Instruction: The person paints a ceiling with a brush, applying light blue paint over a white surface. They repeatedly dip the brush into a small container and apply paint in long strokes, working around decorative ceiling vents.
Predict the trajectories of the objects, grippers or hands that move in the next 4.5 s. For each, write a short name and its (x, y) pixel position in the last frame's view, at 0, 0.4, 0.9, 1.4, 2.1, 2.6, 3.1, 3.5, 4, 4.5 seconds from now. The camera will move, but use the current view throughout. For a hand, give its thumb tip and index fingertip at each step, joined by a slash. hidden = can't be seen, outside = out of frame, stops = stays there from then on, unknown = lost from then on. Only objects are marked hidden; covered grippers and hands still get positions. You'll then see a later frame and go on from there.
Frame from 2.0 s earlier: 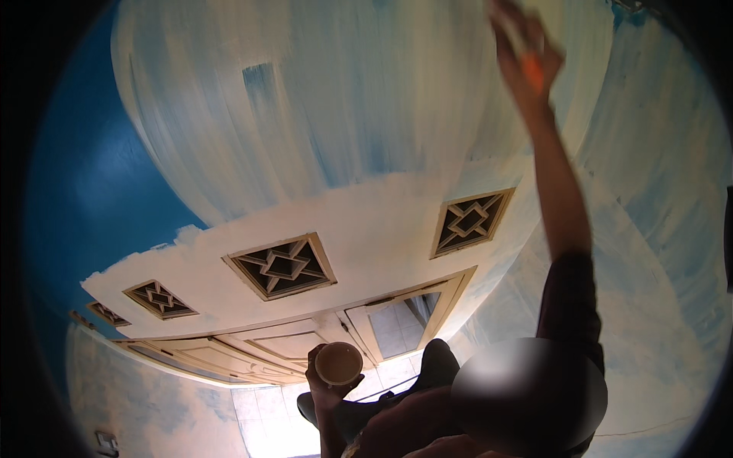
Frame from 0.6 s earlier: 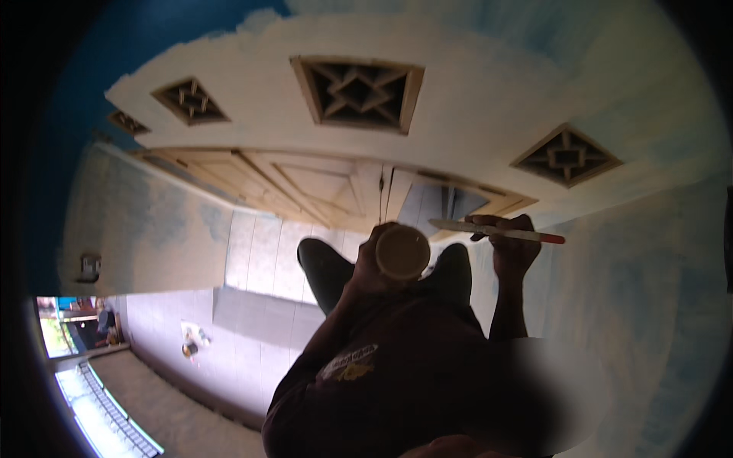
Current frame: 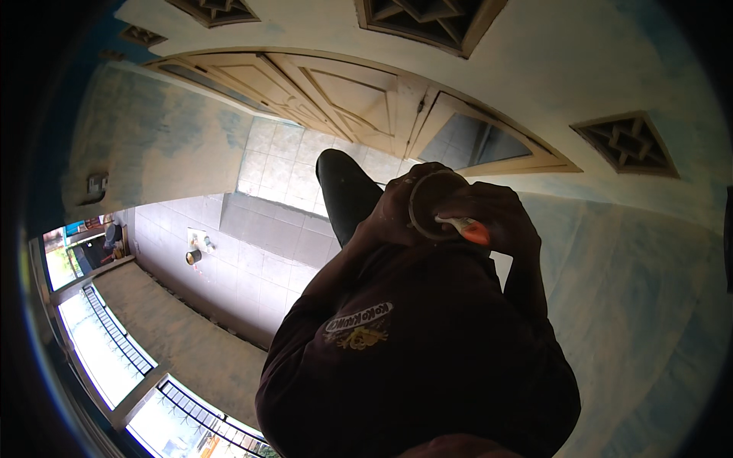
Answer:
paintbrush with orange-tipped handle: (460, 226) (490, 224) (481, 221) (482, 227) (480, 226) (481, 226) (485, 231) (486, 228) (484, 226) (495, 221)
small round paint cup: (440, 205) (439, 182) (439, 176) (444, 179) (443, 178) (443, 177) (449, 183) (450, 181) (450, 177) (449, 174)
left hand: (447, 231)/(452, 184) (447, 211)/(446, 161) (449, 205)/(445, 153) (452, 211)/(450, 154) (453, 209)/(451, 155) (452, 209)/(449, 153) (456, 216)/(456, 162) (459, 212)/(456, 157) (455, 208)/(449, 147) (458, 205)/(456, 153)
right hand: (452, 231)/(445, 213) (494, 241)/(495, 234) (491, 245)/(485, 233) (497, 242)/(481, 228) (496, 236)/(483, 231) (501, 234)/(484, 227) (495, 239)/(494, 230) (503, 232)/(486, 223) (491, 231)/(492, 219) (494, 219)/(501, 208)

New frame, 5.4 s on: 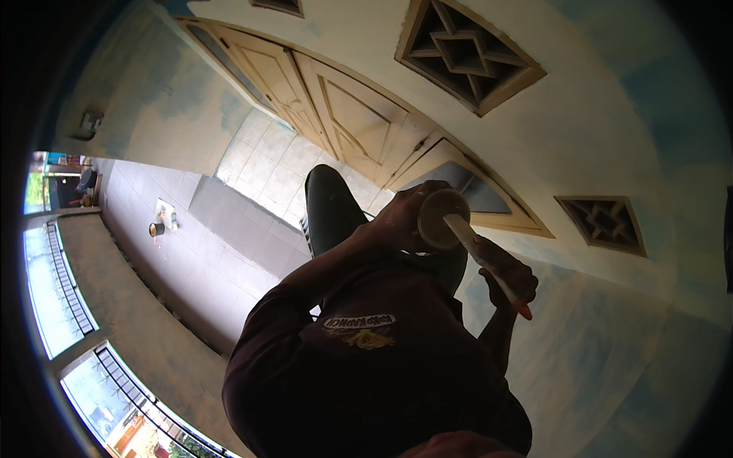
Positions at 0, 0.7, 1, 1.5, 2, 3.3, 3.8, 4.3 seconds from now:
paintbrush with orange-tipped handle: (486, 263) (517, 223) (686, 257) hidden (719, 184) hidden (637, 169) hidden
small round paint cup: (443, 219) (437, 214) (436, 205) (430, 204) (414, 204) (399, 206) (407, 209) (406, 204)
left hand: (443, 247)/(453, 200) (446, 241)/(444, 188) (444, 234)/(446, 186) (442, 230)/(441, 184) (430, 233)/(424, 183) (416, 234)/(407, 186) stops
right hand: (476, 263)/(493, 255) (532, 231)/(532, 223) (676, 272)/(691, 261) unknown

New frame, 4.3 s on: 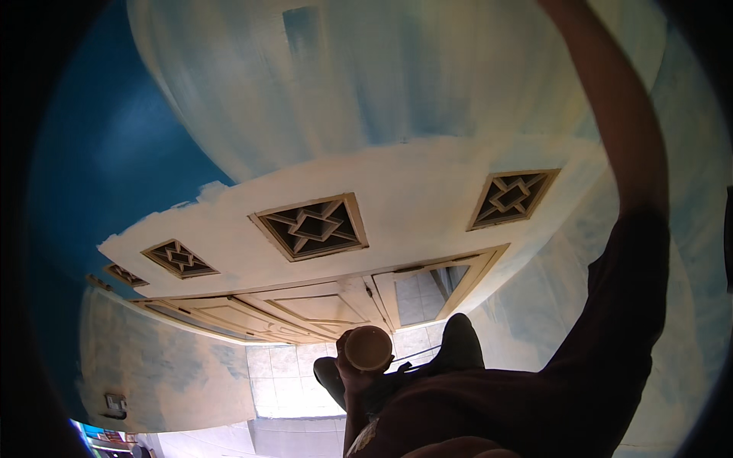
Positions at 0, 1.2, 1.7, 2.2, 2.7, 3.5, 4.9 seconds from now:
paintbrush with orange-tipped handle: hidden hidden (426, 155) (444, 133) (467, 107) (473, 145) outside
small round paint cup: (368, 348) (365, 345) (367, 351) (369, 354) (368, 354) (362, 343) (357, 360)

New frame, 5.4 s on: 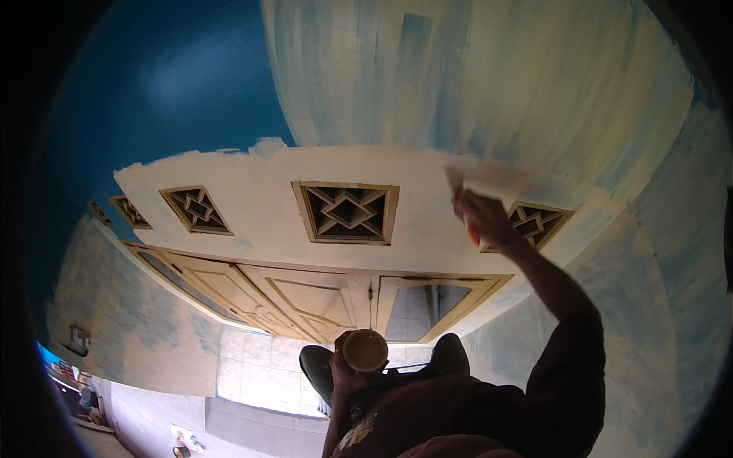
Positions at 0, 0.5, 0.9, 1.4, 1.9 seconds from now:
paintbrush with orange-tipped handle: (464, 206) (451, 273) (443, 310) (437, 309) (435, 309)
small round paint cup: (364, 350) (364, 348) (370, 351) (392, 345) (392, 346)
left hand: (387, 360)/(361, 336) (385, 365)/(351, 338) (388, 362)/(361, 332) (412, 358)/(395, 330) (413, 356)/(389, 326)
right hand: (459, 205)/(455, 194) (470, 26)/(472, 21) (438, 303)/(440, 307) (432, 307)/(434, 308) (436, 305)/(439, 303)

